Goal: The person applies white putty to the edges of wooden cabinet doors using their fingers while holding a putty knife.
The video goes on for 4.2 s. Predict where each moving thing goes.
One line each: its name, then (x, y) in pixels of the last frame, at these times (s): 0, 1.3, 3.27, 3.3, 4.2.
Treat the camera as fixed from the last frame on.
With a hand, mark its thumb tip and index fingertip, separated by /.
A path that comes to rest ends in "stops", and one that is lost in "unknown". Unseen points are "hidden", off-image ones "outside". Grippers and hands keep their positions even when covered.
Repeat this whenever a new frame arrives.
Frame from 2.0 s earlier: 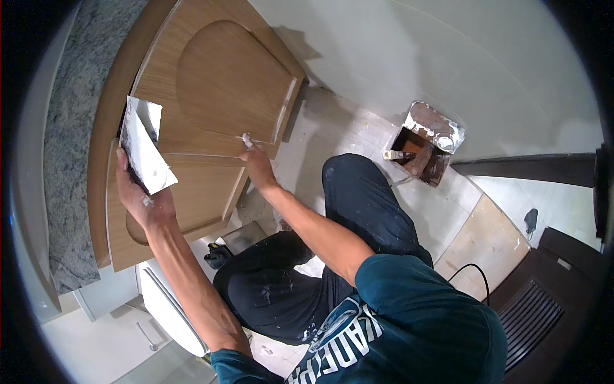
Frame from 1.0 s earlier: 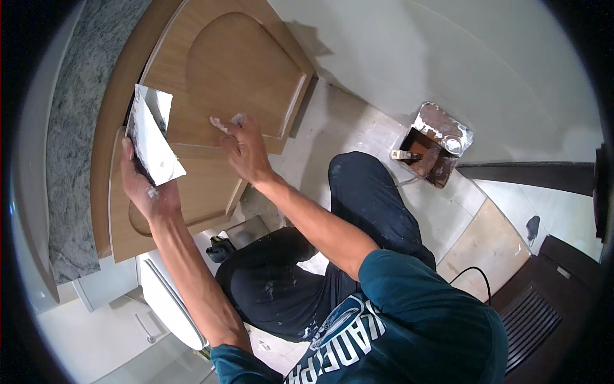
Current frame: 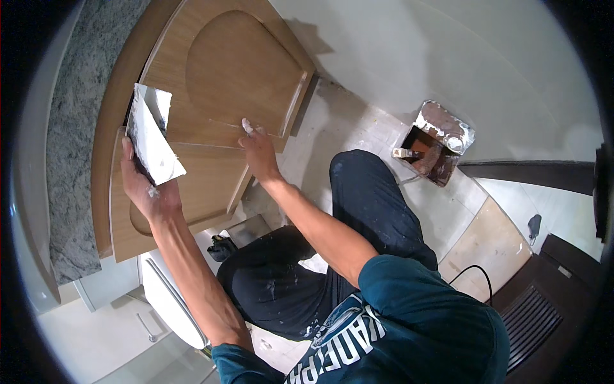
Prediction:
right hand: (239, 145)/(241, 127) (236, 153)/(247, 129) (237, 143)/(239, 132) (233, 143)/(234, 132) (207, 154)/(217, 121)

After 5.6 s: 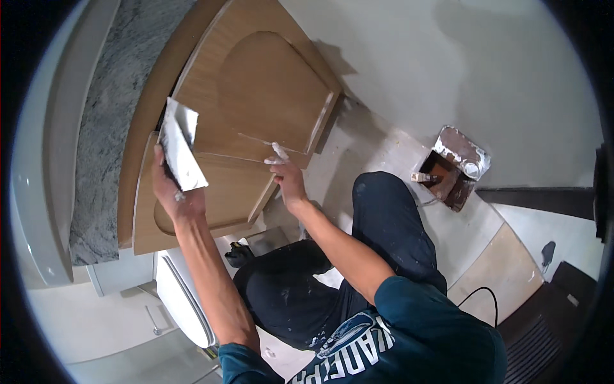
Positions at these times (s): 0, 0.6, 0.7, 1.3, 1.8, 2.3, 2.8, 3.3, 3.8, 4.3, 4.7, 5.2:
left hand: (155, 151)/(169, 133) (156, 151)/(164, 136) (157, 148)/(166, 134) (156, 149)/(165, 137) (156, 150)/(164, 139) (157, 150)/(164, 137) (154, 154)/(164, 137) (157, 154)/(164, 142) (153, 153)/(162, 141) (153, 160)/(164, 140) (153, 154)/(164, 144) (152, 154)/(163, 146)
right hand: (277, 165)/(274, 147) (259, 166)/(262, 144) (260, 163)/(263, 142) (251, 165)/(246, 159) (247, 166)/(244, 149) (245, 161)/(254, 133) (239, 156)/(236, 148) (215, 167)/(233, 138) (231, 164)/(236, 133) (223, 161)/(230, 128) (218, 155)/(230, 121) (223, 145)/(232, 117)

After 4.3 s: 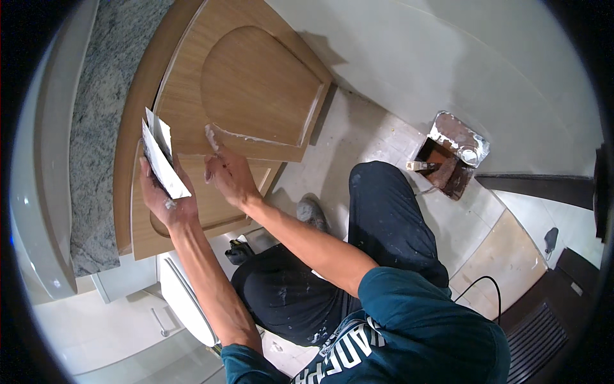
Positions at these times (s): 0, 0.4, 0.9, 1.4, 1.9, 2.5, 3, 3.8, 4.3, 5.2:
right hand: (213, 161)/(218, 127) (207, 156)/(217, 120) (211, 146)/(219, 117) (221, 143)/(220, 128) (207, 131)/(200, 122) (199, 136)/(214, 109) (194, 121)/(209, 96) (178, 179)/(148, 150) (276, 156)/(276, 152) (280, 140)/(275, 140)

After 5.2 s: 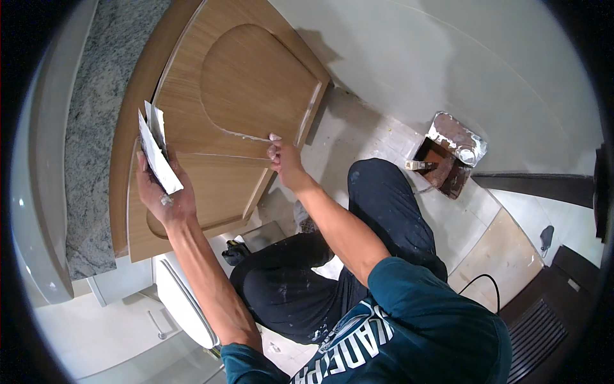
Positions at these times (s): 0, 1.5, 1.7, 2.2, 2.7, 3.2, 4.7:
pair of putty-covered metal scraper blades: (157, 148) (156, 150) (157, 150) (156, 150) (152, 148) (176, 132) (162, 140)
left hand: (140, 157)/(148, 139) (139, 155)/(146, 141) (140, 155)/(146, 140) (138, 161)/(148, 141) (140, 157)/(149, 138) (147, 145)/(157, 130) (139, 153)/(148, 134)
right hand: (276, 140)/(271, 141) (265, 167)/(275, 140) (260, 167)/(270, 137) (234, 170)/(247, 135) (207, 156)/(222, 117) (191, 157)/(172, 129) (232, 155)/(254, 137)

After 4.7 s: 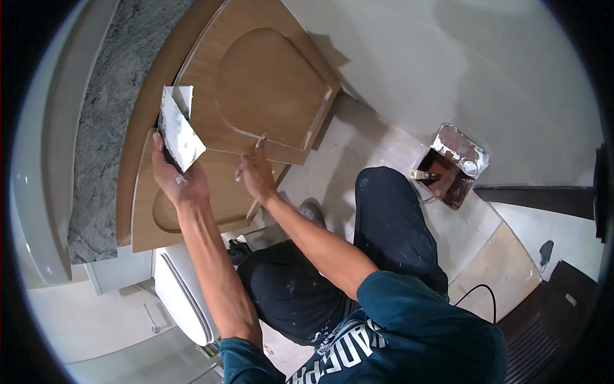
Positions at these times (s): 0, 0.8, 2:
right hand: (244, 151)/(267, 136) (243, 150)/(263, 128) (284, 140)/(281, 137)

